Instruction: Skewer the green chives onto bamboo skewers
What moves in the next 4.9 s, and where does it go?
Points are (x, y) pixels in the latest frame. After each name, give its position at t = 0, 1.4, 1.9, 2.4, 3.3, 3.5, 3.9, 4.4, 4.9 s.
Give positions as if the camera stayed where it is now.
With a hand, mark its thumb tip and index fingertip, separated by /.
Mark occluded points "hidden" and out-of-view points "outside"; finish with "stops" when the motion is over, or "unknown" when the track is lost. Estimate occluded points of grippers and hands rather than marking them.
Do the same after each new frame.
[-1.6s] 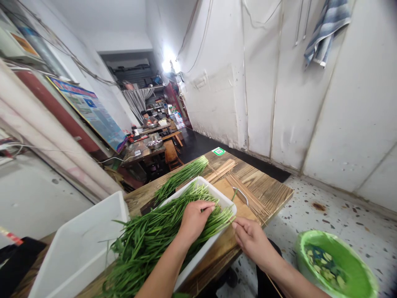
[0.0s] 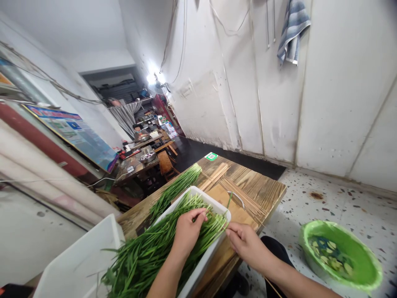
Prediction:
left hand: (204, 212)/(208, 211) (204, 213)/(210, 214) (209, 218)/(215, 214) (196, 217)/(196, 220) (202, 213)/(206, 210) (203, 214)/(206, 211) (203, 214)/(207, 210) (207, 218)/(213, 215) (199, 211)/(199, 220)

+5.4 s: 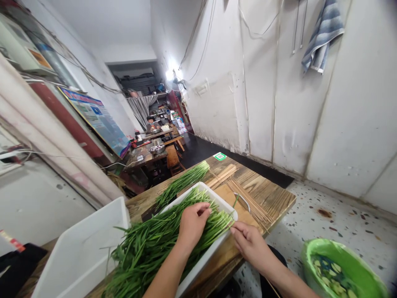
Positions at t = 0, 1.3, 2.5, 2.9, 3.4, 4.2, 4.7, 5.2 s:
left hand: (210, 209)/(211, 205) (211, 206)/(211, 202) (212, 209)/(213, 207) (212, 210)/(213, 207) (212, 210)/(214, 207) (201, 205)/(201, 205) (202, 206)/(204, 205) (209, 210)/(212, 207)

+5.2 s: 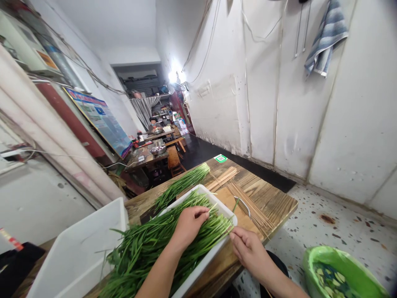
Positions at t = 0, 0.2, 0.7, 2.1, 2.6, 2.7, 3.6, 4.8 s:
green chive stalk: hidden hidden hidden (186, 203) (173, 227) (177, 227) (180, 230) (179, 233)
left hand: (208, 214)/(212, 211) (209, 214)/(212, 212) (210, 215)/(212, 211) (209, 194)/(211, 198) (203, 209)/(206, 207) (206, 210)/(209, 208) (211, 211)/(213, 209) (208, 221)/(217, 216)

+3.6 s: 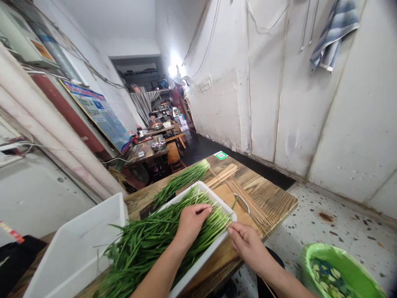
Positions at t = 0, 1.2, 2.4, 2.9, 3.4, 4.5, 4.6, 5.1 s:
green chive stalk: hidden hidden (172, 220) (174, 222) (178, 227) stops
left hand: (211, 208)/(212, 206) (207, 218)/(216, 213) (202, 206)/(203, 208) (204, 205)/(207, 216) (208, 212)/(214, 209) stops

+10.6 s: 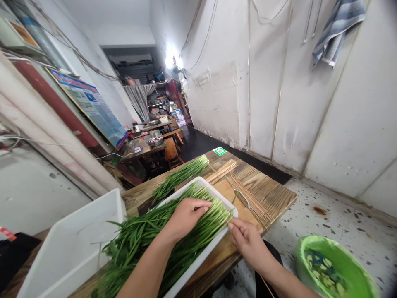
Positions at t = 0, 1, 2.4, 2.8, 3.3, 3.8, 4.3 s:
bamboo skewer with chives: (226, 221) (226, 222) hidden (224, 229) (225, 228) (225, 221) (225, 220)
green chive stalk: hidden hidden hidden hidden hidden (171, 206) (175, 214)
left hand: (210, 207)/(217, 204) (211, 204)/(213, 200) (212, 206)/(206, 216) (215, 207)/(203, 220) (199, 196)/(201, 200) (198, 192)/(194, 198) (205, 196)/(208, 197)

